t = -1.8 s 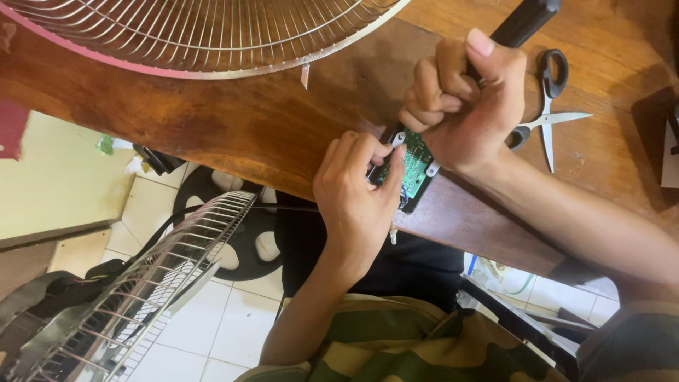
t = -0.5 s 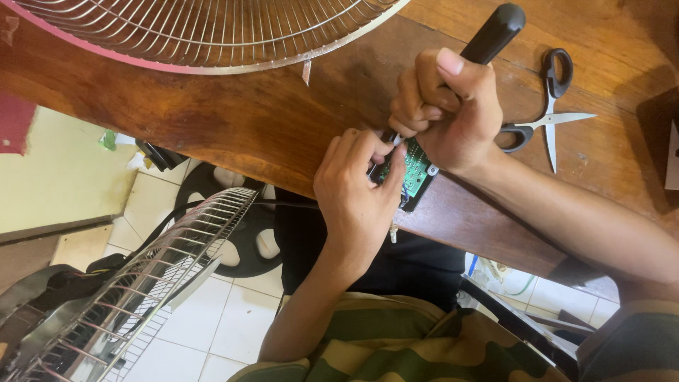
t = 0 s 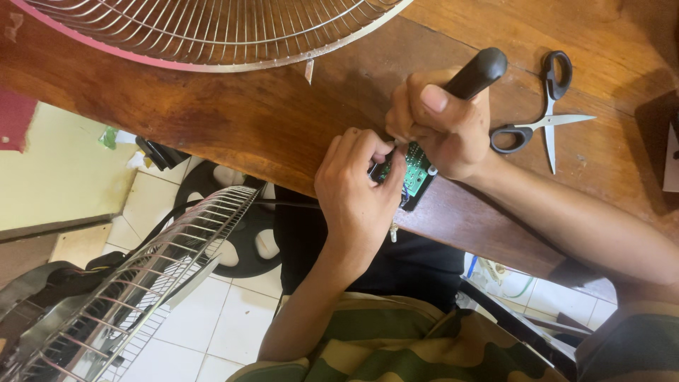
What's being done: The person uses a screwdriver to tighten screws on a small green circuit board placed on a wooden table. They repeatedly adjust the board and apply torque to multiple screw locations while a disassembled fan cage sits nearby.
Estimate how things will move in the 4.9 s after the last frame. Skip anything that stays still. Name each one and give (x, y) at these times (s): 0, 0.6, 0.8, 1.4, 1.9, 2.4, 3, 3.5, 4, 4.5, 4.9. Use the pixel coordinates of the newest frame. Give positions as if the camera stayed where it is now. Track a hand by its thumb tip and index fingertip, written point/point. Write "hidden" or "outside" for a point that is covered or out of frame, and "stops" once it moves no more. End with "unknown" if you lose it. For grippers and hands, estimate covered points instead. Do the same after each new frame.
black-handled screwdriver: (456, 91) (431, 96) (451, 98) (459, 111) (470, 131) (466, 129) (468, 110) (466, 121) (462, 131) (458, 123) (457, 131)
left hand: (404, 150)/(383, 160) (406, 146)/(387, 160) (406, 148)/(386, 159) (406, 148)/(386, 159) (411, 149)/(387, 156) (440, 150)/(428, 118) (451, 151)/(434, 106) (438, 161)/(431, 109) (440, 157)/(436, 120) (434, 149)/(431, 112) (435, 153)/(435, 114)
right hand: (436, 94)/(445, 127) (415, 130)/(404, 132) (431, 140)/(413, 115) (465, 142)/(469, 102) (439, 131)/(520, 126) (430, 123)/(511, 132) (467, 140)/(458, 98) (452, 153)/(462, 114) (457, 156)/(481, 127) (455, 150)/(478, 115) (452, 164)/(478, 119)

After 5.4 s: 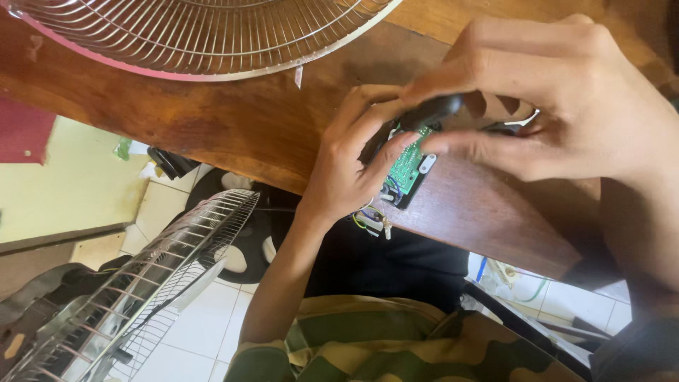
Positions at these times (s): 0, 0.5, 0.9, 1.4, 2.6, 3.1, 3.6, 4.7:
black-handled screwdriver: (426, 112) (443, 117) (445, 123) (444, 121) (434, 126) (434, 119) (429, 129) (441, 130)
left hand: (416, 136)/(414, 103) (428, 156)/(418, 108) (425, 149)/(415, 113) (423, 142)/(418, 115) (415, 145)/(409, 115) (416, 143)/(408, 114) (414, 148)/(407, 113) (391, 146)/(385, 138)
right hand: (443, 141)/(446, 108) (442, 147)/(455, 114) (445, 150)/(469, 122) (449, 159)/(444, 111) (436, 157)/(438, 125) (440, 151)/(434, 111) (429, 159)/(443, 123) (435, 162)/(447, 127)

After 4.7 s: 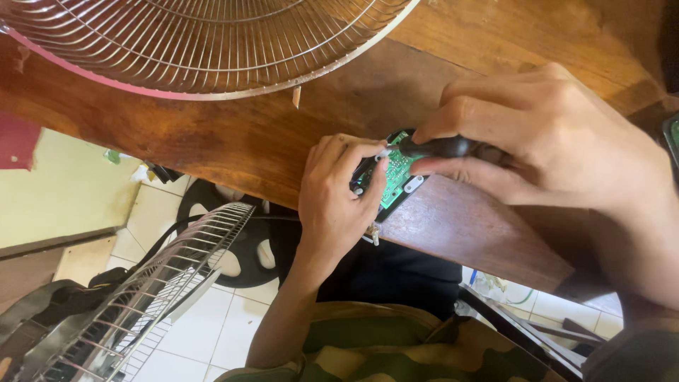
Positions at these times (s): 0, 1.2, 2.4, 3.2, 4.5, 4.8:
black-handled screwdriver: (435, 147) (434, 134) (491, 30) (511, 60) (478, 85) (474, 86)
left hand: (386, 159)/(380, 152) (385, 158)/(378, 149) (377, 158)/(371, 150) (379, 157)/(374, 139) (413, 195)/(406, 173) (394, 209)/(379, 151)
right hand: (430, 179)/(441, 144) (412, 155)/(440, 125) (536, 15)/(523, 40) (495, 83)/(500, 111) (455, 94)/(469, 110) (453, 98)/(463, 111)

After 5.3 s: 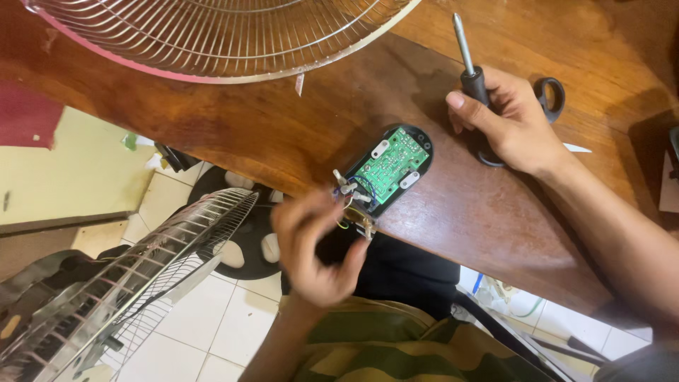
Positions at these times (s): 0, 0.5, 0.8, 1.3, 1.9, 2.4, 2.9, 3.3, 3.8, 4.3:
left hand: (360, 242)/(333, 213) (329, 211)/(315, 193) (332, 234)/(324, 231) (315, 235)/(314, 232) (313, 238)/(317, 232) (317, 203)/(290, 187) (312, 207)/(277, 191) (318, 209)/(284, 192) (302, 233)/(293, 220) (393, 205)/(339, 163)
right hand: (453, 100)/(470, 116) (453, 96)/(469, 112) (454, 95)/(473, 111) (451, 96)/(470, 113) (449, 102)/(462, 112) (446, 106)/(457, 114) (447, 107)/(457, 111) (442, 106)/(455, 111) (445, 106)/(461, 111) (440, 112)/(464, 117)

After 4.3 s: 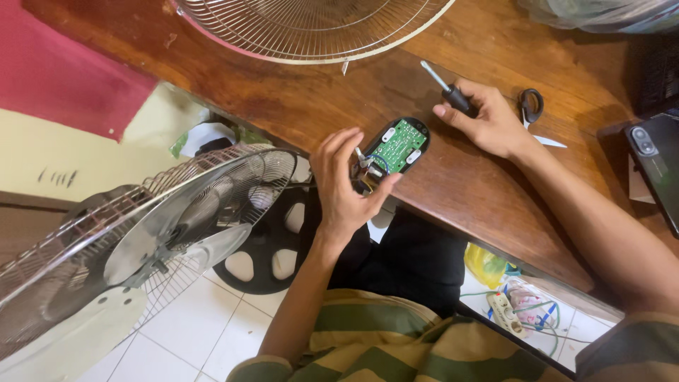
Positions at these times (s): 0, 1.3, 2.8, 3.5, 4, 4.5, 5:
black-handled screwdriver: (456, 99) (442, 114) (439, 114) (434, 117) (433, 114) (435, 114) (442, 106)
green circuit board in black housing: (397, 149) (394, 142) (400, 148) (410, 157) (401, 156) (382, 163) (388, 153)
left hand: (399, 174)/(358, 131) (396, 155)/(374, 127) (397, 159)/(378, 131) (402, 158)/(385, 135) (400, 158)/(382, 134) (400, 159)/(375, 130) (352, 195)/(310, 179)
right hand: (435, 111)/(454, 117) (430, 126)/(448, 123) (424, 126)/(443, 125) (422, 130)/(441, 127) (423, 128)/(443, 125) (426, 128)/(445, 125) (433, 119)/(449, 116)

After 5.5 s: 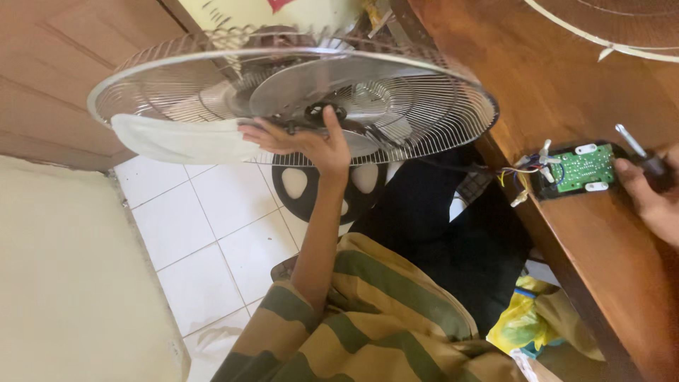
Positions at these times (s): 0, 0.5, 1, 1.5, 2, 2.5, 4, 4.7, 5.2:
black-handled screwdriver: (649, 162) (620, 125) (577, 71) (528, 59) (524, 63) (544, 59) outside (669, 171) (660, 181)
green circuit board in black housing: (580, 170) (591, 137) (591, 137) (591, 137) (591, 137) hidden (632, 150) (668, 134) (667, 133)
standing fan with metal blades and rear cage: (302, 106) (320, 103) (320, 100) (330, 93) (330, 89) (335, 87) (296, 117) stops
left hand: (329, 108)/(259, 129) (353, 113)/(288, 113) (351, 114)/(294, 110) (354, 118)/(305, 106) (353, 118)/(305, 103) (352, 120)/(313, 107) (618, 181)/(624, 117) (614, 158)/(626, 117) (620, 144)/(625, 130)
right hand: (626, 170)/(640, 186) (593, 139)/(601, 136) (506, 98)/(528, 50) (498, 71)/(526, 76) (499, 80)/(519, 64) (518, 77)/(543, 43) (671, 164)/outside (638, 173)/(669, 155) (634, 187)/(665, 162)

